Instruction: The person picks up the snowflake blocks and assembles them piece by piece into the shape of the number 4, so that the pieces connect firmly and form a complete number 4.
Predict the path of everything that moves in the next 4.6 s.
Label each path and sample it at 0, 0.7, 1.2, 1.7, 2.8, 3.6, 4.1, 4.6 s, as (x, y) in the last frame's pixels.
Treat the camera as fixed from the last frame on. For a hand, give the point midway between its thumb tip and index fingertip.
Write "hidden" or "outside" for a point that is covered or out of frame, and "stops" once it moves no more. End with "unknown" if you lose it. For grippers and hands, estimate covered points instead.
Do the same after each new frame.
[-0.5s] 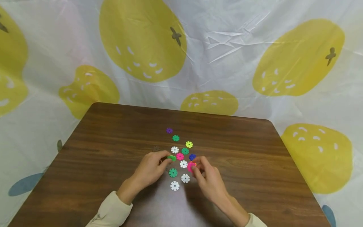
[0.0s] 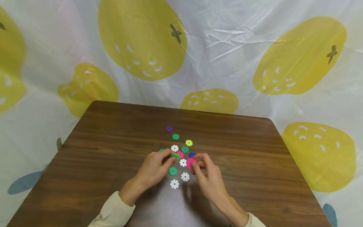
pink snowflake block: (191, 163) (191, 161) (191, 158) (190, 158) (188, 157) (188, 158) (185, 158) (182, 158)
right hand: (194, 158) (194, 156) (194, 154) (194, 154) (191, 155) (191, 154) (189, 156) (187, 156)

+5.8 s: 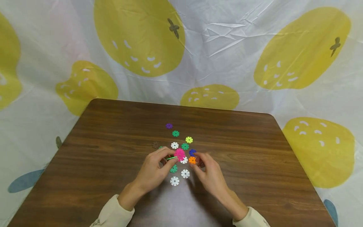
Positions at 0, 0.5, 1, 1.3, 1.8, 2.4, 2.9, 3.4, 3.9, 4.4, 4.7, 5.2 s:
orange snowflake block: (192, 160) (192, 160) (192, 160) (192, 160) (191, 160) (188, 165) (187, 164) (191, 162) (194, 155) (194, 154) stops

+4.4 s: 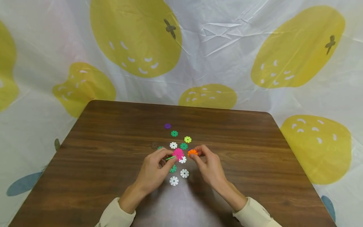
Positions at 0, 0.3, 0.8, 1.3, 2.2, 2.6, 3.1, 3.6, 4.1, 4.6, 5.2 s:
light green snowflake block: (170, 158) (170, 158) (170, 158) (171, 157) (172, 153) (172, 151) (170, 151) (163, 152) (161, 155) stops
pink snowflake block: (179, 154) (178, 154) (178, 153) (179, 153) (180, 152) (180, 151) (178, 151) (172, 149) stops
orange snowflake block: (192, 153) (192, 152) (193, 150) (190, 151) (187, 148) (188, 146) (186, 147) (179, 150) stops
right hand: (193, 152) (193, 152) (193, 150) (190, 151) (189, 148) (190, 147) (187, 147) (184, 147) (187, 148) (190, 151) (189, 154)

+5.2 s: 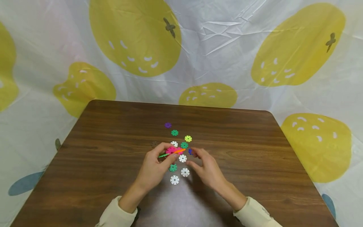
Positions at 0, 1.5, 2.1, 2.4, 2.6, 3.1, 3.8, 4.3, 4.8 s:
white snowflake block: (185, 172) (185, 172) (186, 171) (186, 166) (186, 162) (188, 156) (191, 151) (192, 148) (194, 148)
right hand: (190, 153) (186, 168) (189, 167) (189, 163) (189, 159) (191, 155) (194, 150) (195, 148) (198, 146)

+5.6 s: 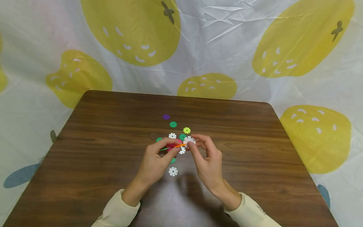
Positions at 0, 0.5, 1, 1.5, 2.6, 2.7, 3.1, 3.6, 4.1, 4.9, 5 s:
light green snowflake block: (164, 149) (162, 150) (160, 150) (156, 149) stops
pink snowflake block: (171, 146) (172, 144) (166, 147) (162, 146) stops
orange snowflake block: (180, 146) (180, 143) (174, 145) (170, 144) stops
white snowflake block: (189, 143) (188, 141) (182, 142) (179, 140) stops
left hand: (183, 145) (184, 143) (180, 143) (178, 142) stops
right hand: (192, 139) (191, 139) (186, 139) (188, 143) (179, 159) (178, 159) (178, 161) (177, 164) (175, 166) stops

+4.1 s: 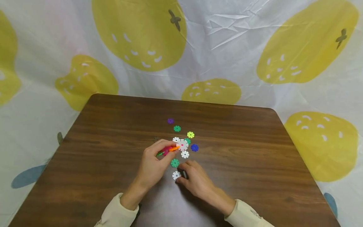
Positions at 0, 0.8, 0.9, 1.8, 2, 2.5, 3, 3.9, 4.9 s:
white snowflake block: (176, 176) (178, 174) (179, 174) (181, 171) (181, 169) (184, 165) (189, 157) (192, 148) (192, 147)
right hand: (179, 170) (180, 171) (181, 171) (182, 167) (183, 167) (185, 162) (189, 155) (195, 149) (195, 147)

